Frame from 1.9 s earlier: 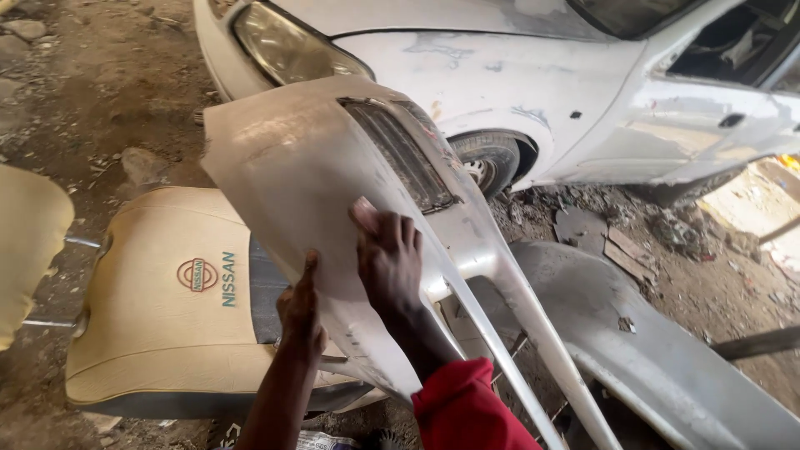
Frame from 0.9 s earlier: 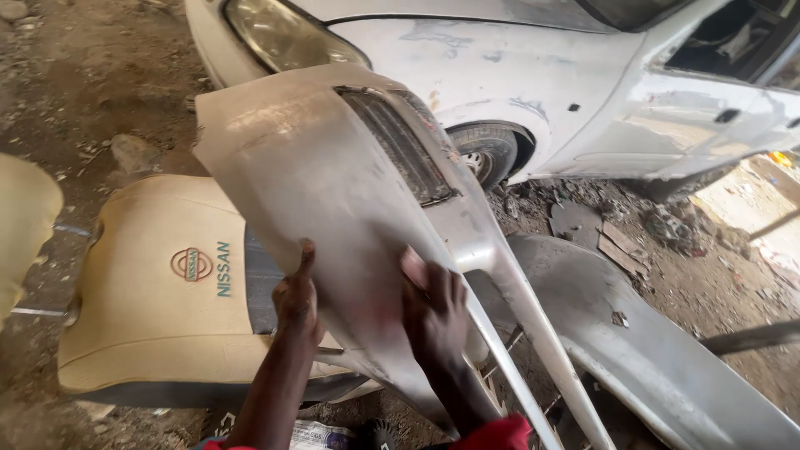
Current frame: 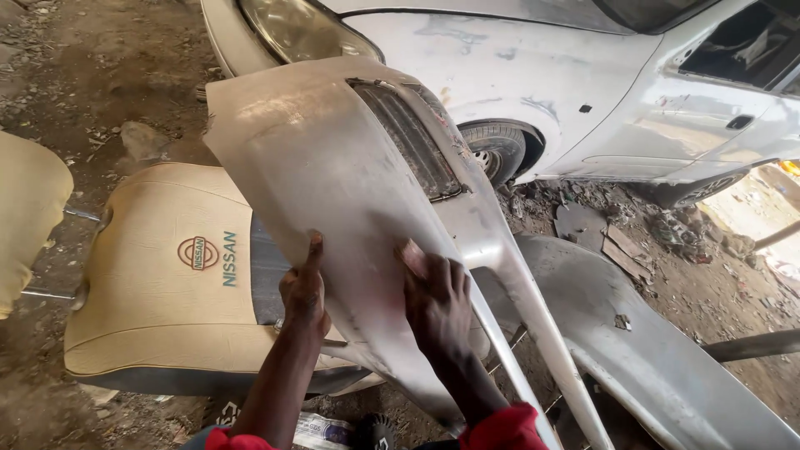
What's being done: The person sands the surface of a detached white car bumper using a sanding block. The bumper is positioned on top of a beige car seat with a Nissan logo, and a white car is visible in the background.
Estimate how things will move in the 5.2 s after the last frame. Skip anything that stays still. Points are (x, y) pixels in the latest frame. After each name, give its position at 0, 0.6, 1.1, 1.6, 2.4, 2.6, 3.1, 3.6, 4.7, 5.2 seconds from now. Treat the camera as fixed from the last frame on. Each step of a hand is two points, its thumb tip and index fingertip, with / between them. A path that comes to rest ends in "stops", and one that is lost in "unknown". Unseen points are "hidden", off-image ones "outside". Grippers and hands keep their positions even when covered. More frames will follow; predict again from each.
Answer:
small sanding block: (414, 257) (422, 265) (392, 155) (410, 205) (408, 197) (378, 140) (425, 272) (418, 263) (395, 219) (420, 287)
left hand: (325, 225)/(324, 254) (321, 235)/(320, 241) (322, 229)/(322, 258) (327, 217)/(326, 249) (323, 223)/(311, 260) (320, 231)/(310, 262) (323, 222)/(321, 250) stops
right hand: (400, 275)/(411, 289) (419, 287)/(409, 265) (387, 173)/(392, 173) (402, 222)/(399, 209) (401, 219)/(401, 201) (371, 163)/(371, 148) (416, 290)/(424, 297) (408, 283)/(405, 270) (391, 234)/(403, 243) (415, 307)/(430, 315)

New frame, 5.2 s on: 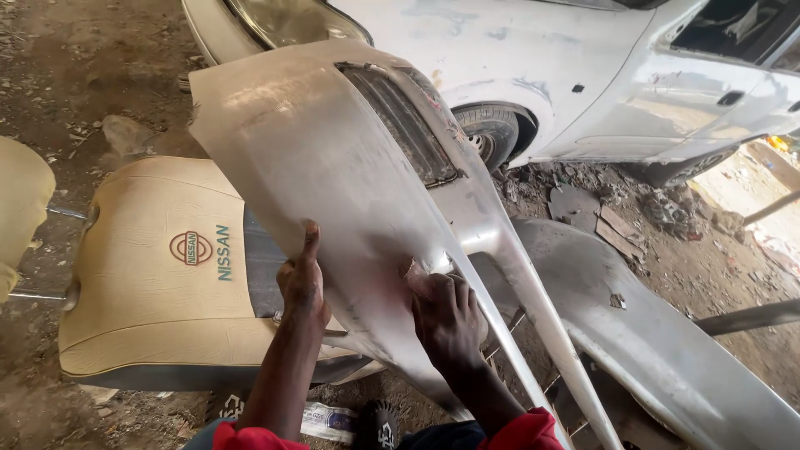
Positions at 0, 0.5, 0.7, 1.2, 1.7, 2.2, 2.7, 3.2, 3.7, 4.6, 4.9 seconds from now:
small sanding block: (416, 274) (401, 231) (424, 278) (394, 215) (385, 218) (421, 281) (367, 155) (402, 250) (421, 251) (429, 252) (403, 174)
right hand: (411, 294)/(427, 301) (397, 252)/(412, 267) (418, 295)/(428, 289) (390, 233)/(405, 249) (379, 235)/(390, 236) (413, 300)/(432, 284) (366, 174)/(374, 176) (391, 268)/(405, 277) (409, 274)/(413, 272) (416, 266)/(421, 269) (395, 190)/(400, 197)

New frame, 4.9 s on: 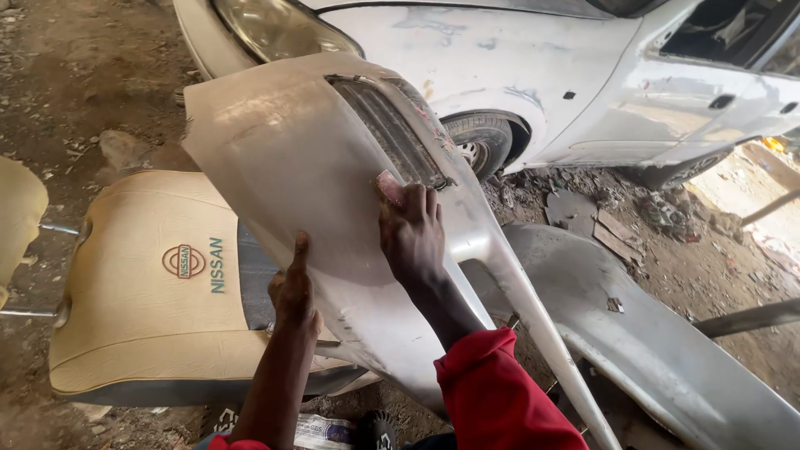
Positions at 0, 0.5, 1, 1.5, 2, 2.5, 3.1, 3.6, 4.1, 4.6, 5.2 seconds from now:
small sanding block: (390, 189) (405, 245) (426, 258) (410, 183) (444, 234) (460, 271) (439, 238) (421, 196) (458, 265) (441, 232) (425, 205)
left hand: (308, 226)/(308, 255) (305, 222)/(305, 253) (306, 226)/(307, 255) (298, 239)/(301, 269) (307, 222)/(305, 253) stops
right hand: (382, 205)/(388, 212) (393, 260)/(396, 258) (409, 272)/(416, 273) (402, 197)/(403, 192) (437, 254)/(433, 244) (453, 287)/(455, 285) (435, 257)/(437, 259) (415, 214)/(417, 212) (448, 278)/(441, 267) (433, 253)/(432, 249) (416, 223)/(418, 220)

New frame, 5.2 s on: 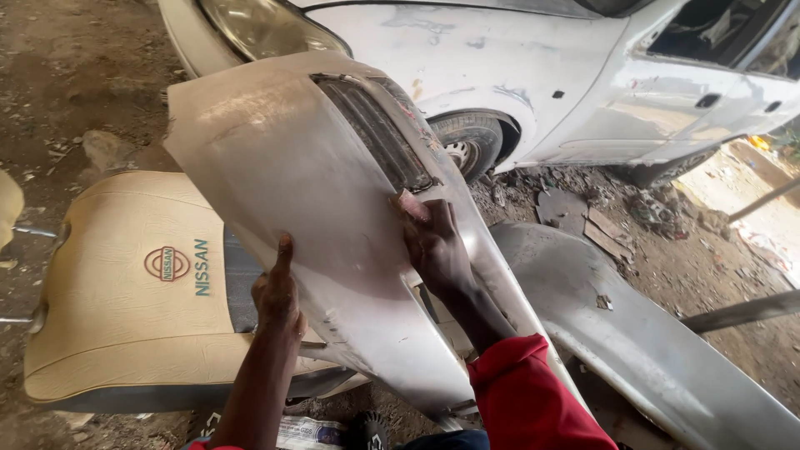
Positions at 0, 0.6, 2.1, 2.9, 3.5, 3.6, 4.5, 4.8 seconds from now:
small sanding block: (411, 207) (399, 219) (404, 244) (401, 256) (408, 255) (410, 266) (408, 233) (389, 182)
right hand: (402, 225)/(404, 223) (389, 233)/(395, 235) (399, 261)/(395, 251) (397, 273)/(395, 267) (403, 271)/(399, 265) (396, 281)/(397, 278) (403, 250)/(397, 240) (380, 200)/(383, 197)

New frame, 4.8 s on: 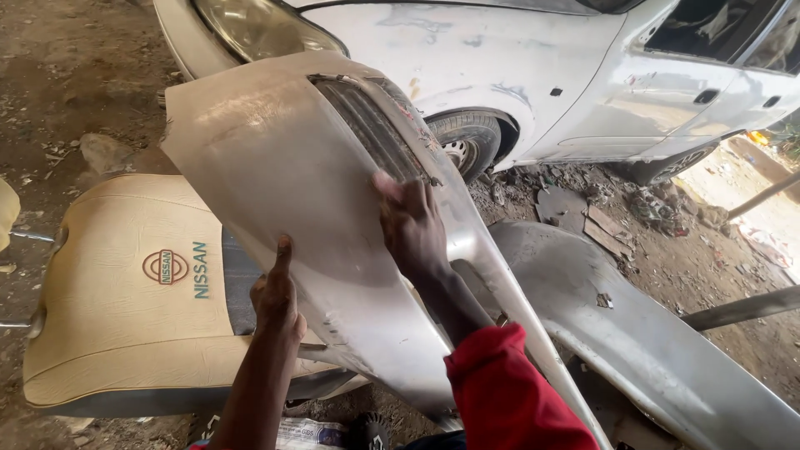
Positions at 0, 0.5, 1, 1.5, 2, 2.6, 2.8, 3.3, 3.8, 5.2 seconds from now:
small sanding block: (388, 188) (404, 204) (416, 210) (384, 169) (399, 239) (402, 270) (375, 219) (397, 268) (343, 163) (354, 160)
right hand: (378, 205)/(382, 203) (397, 227)/(396, 214) (407, 230)/(401, 213) (378, 190)/(383, 186) (391, 259)/(387, 245) (391, 287)/(400, 290) (365, 234)/(375, 240) (387, 285)/(395, 289) (343, 180)/(350, 187) (344, 180)/(354, 180)

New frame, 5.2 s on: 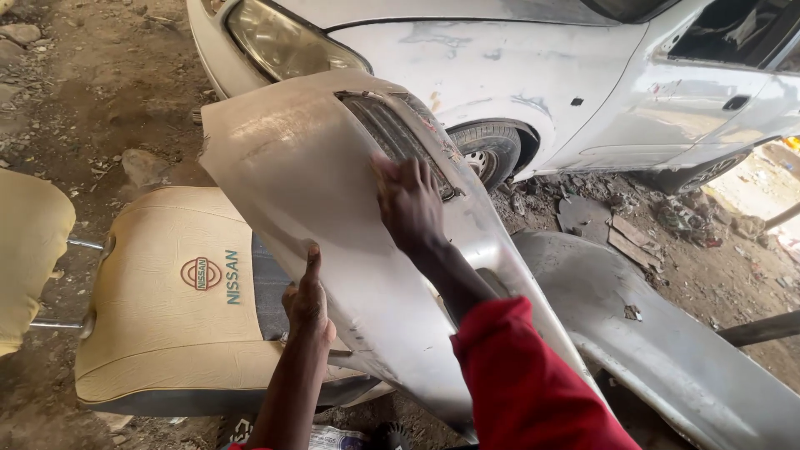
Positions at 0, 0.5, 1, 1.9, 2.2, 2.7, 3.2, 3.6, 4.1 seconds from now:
small sanding block: (385, 169) (434, 245) (356, 150) (362, 192) (434, 295) (410, 310) (508, 311) (502, 309) (491, 305)
white car bumper with vent: (381, 228) (381, 230) (379, 226) (380, 228) (383, 229) (382, 229) (385, 243) stops
left hand: (316, 243)/(310, 272) (322, 236)/(322, 269) (314, 247)/(310, 273) (315, 244)/(312, 273) (316, 246)/(316, 251) (317, 242)/(317, 257) (310, 245)/(303, 259) (304, 248)/(306, 260) (308, 257)/(297, 295)
right hand: (376, 187)/(385, 187) (430, 263)/(423, 251) (357, 171)/(356, 163) (361, 216)/(364, 208) (431, 311)/(417, 291) (397, 325)/(396, 295) (497, 319)/(490, 321) (493, 317)/(479, 318) (482, 315)/(470, 322)

